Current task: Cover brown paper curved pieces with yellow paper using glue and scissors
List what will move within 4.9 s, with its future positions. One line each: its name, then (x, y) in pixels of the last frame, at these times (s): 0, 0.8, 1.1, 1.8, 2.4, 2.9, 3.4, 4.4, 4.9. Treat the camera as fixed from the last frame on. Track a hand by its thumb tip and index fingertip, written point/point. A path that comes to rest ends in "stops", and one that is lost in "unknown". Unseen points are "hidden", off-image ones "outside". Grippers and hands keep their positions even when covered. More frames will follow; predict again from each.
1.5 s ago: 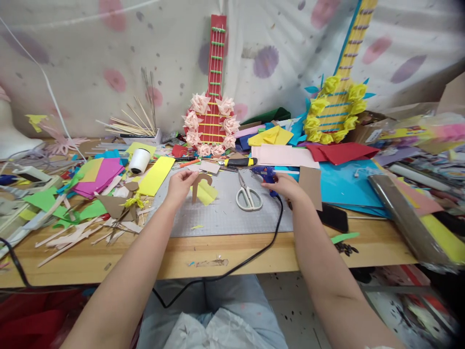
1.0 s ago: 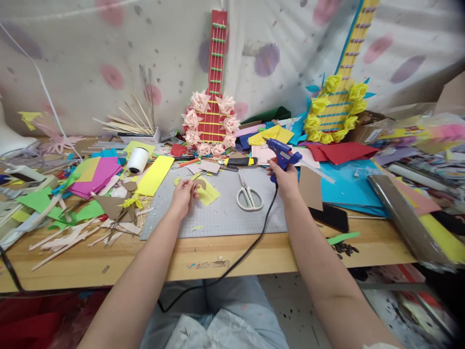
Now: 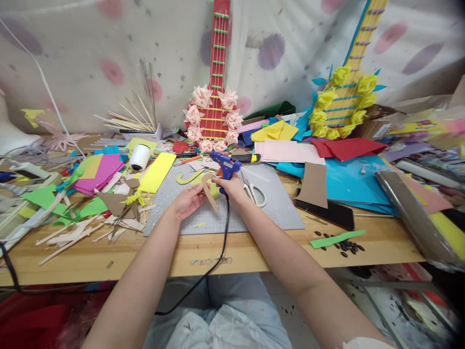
blue hot glue gun: (226, 164) (231, 174) (232, 173) (233, 172) (233, 174) (232, 171) (229, 170) (224, 177) (223, 180)
brown curved paper piece: (208, 189) (196, 182) (197, 183) (198, 185) (197, 184) (198, 184) (200, 185) (195, 187) (194, 186)
left hand: (204, 184)/(210, 182) (194, 179)/(198, 177) (194, 180)/(198, 177) (196, 182)/(201, 180) (193, 180)/(198, 178) (195, 181)/(200, 179) (197, 182)/(200, 181) (194, 179)/(198, 182) (192, 178)/(198, 179)
right hand: (212, 177)/(219, 173) (224, 178)/(230, 187) (224, 178)/(231, 186) (225, 176)/(231, 185) (225, 179)/(233, 188) (224, 177)/(230, 185) (222, 177)/(228, 185) (218, 183)/(226, 191) unknown

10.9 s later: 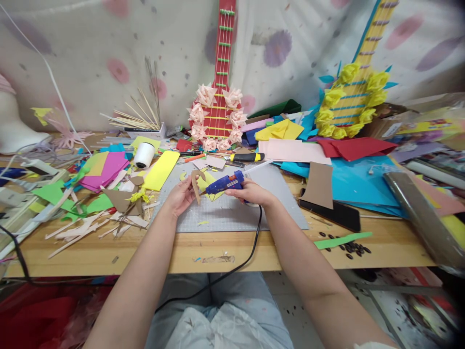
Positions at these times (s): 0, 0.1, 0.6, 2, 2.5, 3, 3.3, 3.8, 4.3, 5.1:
blue hot glue gun: (229, 180) (229, 180) (229, 178) (232, 174) (233, 173) (233, 174) (234, 174) (233, 174) (249, 162) (270, 170)
brown curved paper piece: (195, 182) (195, 182) (197, 184) (199, 185) (198, 185) (197, 183) (195, 183) (197, 183) (197, 183) (186, 177)
left hand: (192, 176)/(199, 177) (192, 177)/(199, 177) (195, 177)/(201, 178) (199, 179)/(206, 180) (197, 179)/(203, 178) (193, 178)/(201, 177) (192, 177)/(200, 176) (195, 178)/(201, 177) (195, 178)/(202, 178) (177, 171)/(184, 169)
right hand: (224, 193)/(230, 195) (224, 192)/(230, 195) (224, 189)/(226, 191) (224, 182)/(225, 180) (226, 182)/(230, 183) (227, 182)/(229, 182) (227, 182)/(230, 183) (227, 182)/(230, 184) (241, 168)/(243, 175) (265, 185)/(278, 183)

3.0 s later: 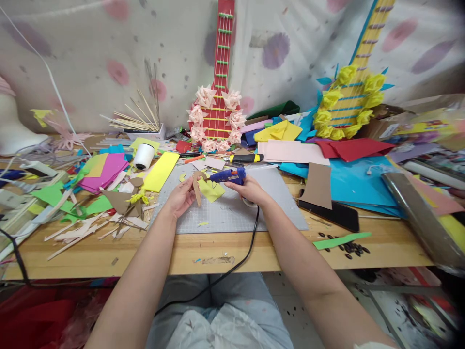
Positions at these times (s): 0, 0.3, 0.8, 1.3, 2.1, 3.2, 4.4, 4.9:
blue hot glue gun: (232, 175) (233, 175) (233, 175) (248, 163) (270, 171) stops
brown curved paper piece: (196, 184) (195, 184) (196, 185) (197, 185) (186, 179) (188, 181) (204, 176) (202, 163)
left hand: (193, 179)/(200, 178) (192, 178)/(199, 177) (194, 179)/(201, 179) (195, 179)/(202, 179) (177, 172)/(183, 170) (183, 176)/(190, 177) (209, 168)/(202, 175) (210, 163)/(206, 167)
right hand: (226, 183)/(229, 183) (226, 183)/(229, 184) (226, 183)/(230, 185) (240, 169)/(243, 176) (265, 186)/(277, 184) (199, 175)/(199, 171) (217, 171)/(219, 171) (208, 169)/(211, 166)

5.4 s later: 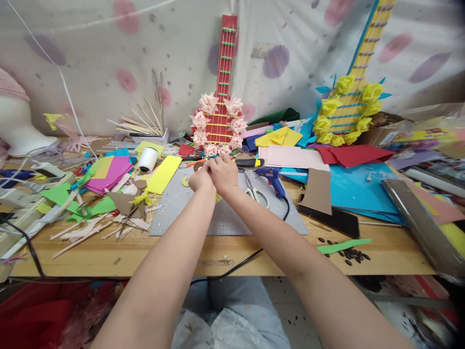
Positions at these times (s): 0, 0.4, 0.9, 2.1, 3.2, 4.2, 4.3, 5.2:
brown curved paper piece: (200, 166) (229, 166) (215, 184) (204, 182) stops
right hand: (209, 165)/(210, 167) (225, 161)/(228, 164) (212, 178)/(216, 179) (210, 186)/(214, 185) (212, 186)/(214, 182) (214, 189)/(215, 185) (214, 189)/(215, 186) (211, 187)/(214, 182)

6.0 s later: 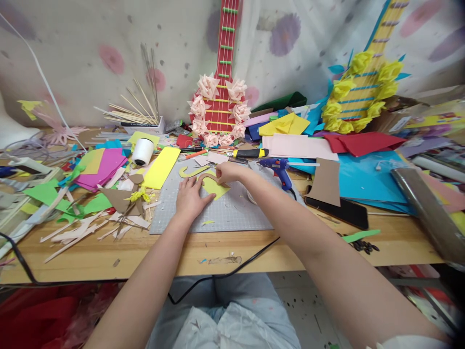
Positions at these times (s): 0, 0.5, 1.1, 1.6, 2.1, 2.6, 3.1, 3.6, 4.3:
brown curved paper piece: (208, 175) (209, 175) (212, 174) (214, 179) (213, 174) (213, 177) (211, 177) (210, 169) (206, 166)
small yellow paper sheet: (215, 188) (215, 188) (217, 187) (218, 191) (221, 187) (225, 187) (222, 187) (217, 184) (213, 181)
left hand: (214, 194)/(205, 177) (213, 194)/(203, 178) (204, 176)/(203, 170) unknown

